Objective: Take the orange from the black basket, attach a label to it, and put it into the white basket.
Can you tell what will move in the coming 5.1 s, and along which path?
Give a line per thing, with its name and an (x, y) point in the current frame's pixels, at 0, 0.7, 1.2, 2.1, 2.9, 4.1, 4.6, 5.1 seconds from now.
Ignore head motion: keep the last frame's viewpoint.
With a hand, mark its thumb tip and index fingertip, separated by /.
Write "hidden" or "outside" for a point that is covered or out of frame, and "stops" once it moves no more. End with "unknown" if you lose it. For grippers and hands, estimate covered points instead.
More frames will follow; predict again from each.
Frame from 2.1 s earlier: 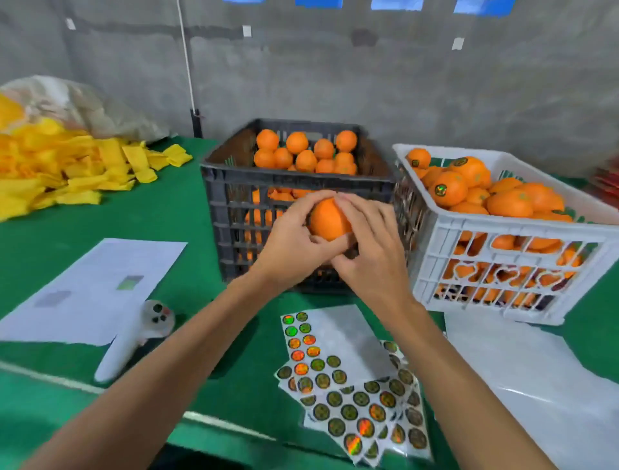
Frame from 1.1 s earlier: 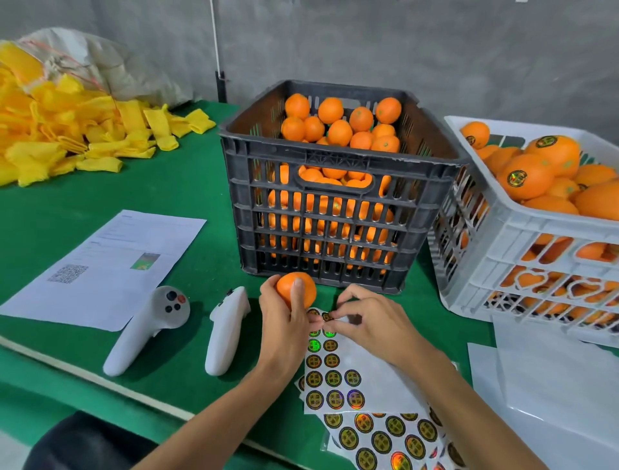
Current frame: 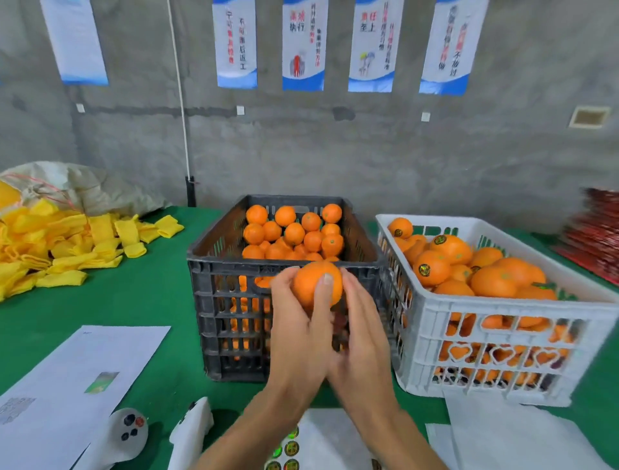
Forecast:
orange: hidden hidden hidden hidden (300, 345) (270, 388) (286, 325) (379, 199)
left hand: (328, 277)/(308, 268) (330, 222)/(318, 207) (270, 244)/(266, 219) (305, 228)/(288, 201) (319, 363)/(306, 349) (286, 384)/(275, 397) (296, 308)/(309, 333) (384, 178)/(385, 220)
right hand: (313, 317)/(347, 273) (385, 205)/(408, 172) (316, 252)/(327, 232) (318, 240)/(327, 215) (300, 386)/(313, 336) (293, 416)/(290, 425) (310, 321)/(301, 311) (374, 207)/(414, 174)

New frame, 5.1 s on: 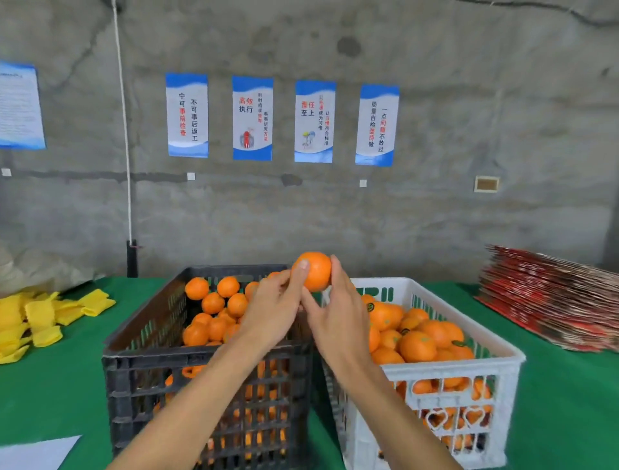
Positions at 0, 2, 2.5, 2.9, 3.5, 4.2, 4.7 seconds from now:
orange: (312, 271) (339, 290) stops
orange: hidden hidden (226, 343) outside outside stops
left hand: (304, 262)/(310, 299) (240, 324)/(227, 323) (235, 370)/(218, 319) outside outside outside outside
right hand: (299, 287)/(334, 254) (236, 293)/(244, 298) (217, 360)/(234, 324) outside/(237, 467) outside outside outside

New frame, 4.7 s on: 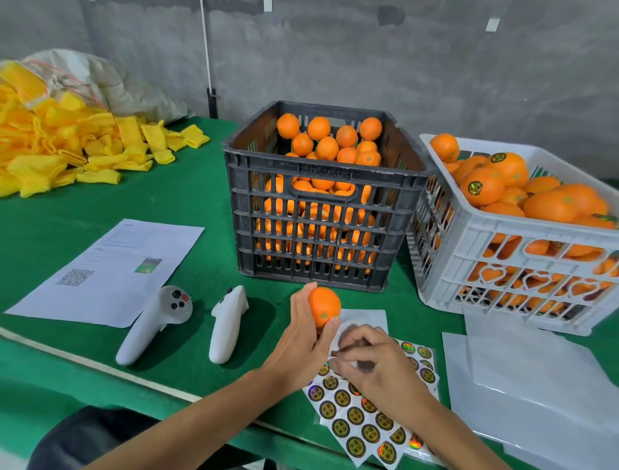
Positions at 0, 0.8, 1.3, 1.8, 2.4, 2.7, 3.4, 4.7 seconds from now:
orange: (323, 306) (327, 309) (328, 310) (331, 302) (421, 156) (508, 125) (541, 175) (541, 175)
round holographic sticker: hidden hidden (336, 362) (347, 298) (491, 152) (564, 78) hidden hidden
left hand: (337, 315)/(320, 282) (338, 322)/(324, 283) (340, 324)/(325, 286) (346, 317)/(329, 275) (461, 156)/(461, 87) (449, 121)/(457, 74) (372, 164)/(369, 165) (328, 327)/(334, 287)
right hand: (330, 364)/(330, 362) (328, 394)/(325, 360) (333, 379)/(331, 362) (355, 299)/(349, 300) (435, 143)/(474, 110) (528, 112)/(559, 80) (384, 141)/(374, 131) (336, 370)/(334, 336)

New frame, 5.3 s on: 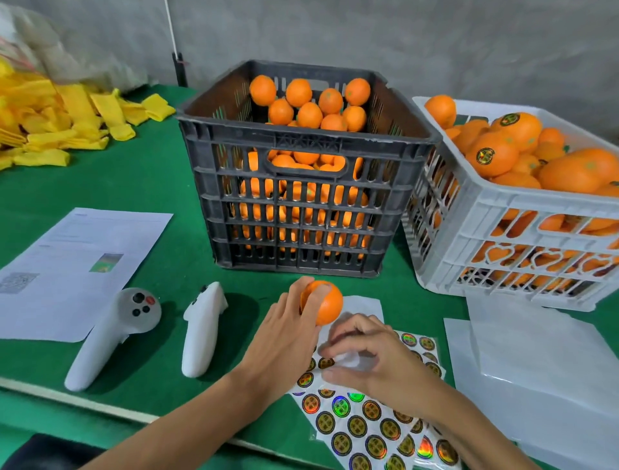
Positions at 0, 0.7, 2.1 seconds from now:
orange: (321, 302) (321, 302) (559, 77)
left hand: (316, 324)/(326, 286) (318, 324)/(325, 287) (531, 105)/(569, 40)
right hand: (323, 375)/(320, 356) (321, 364)/(312, 352) (568, 78)/(580, 44)

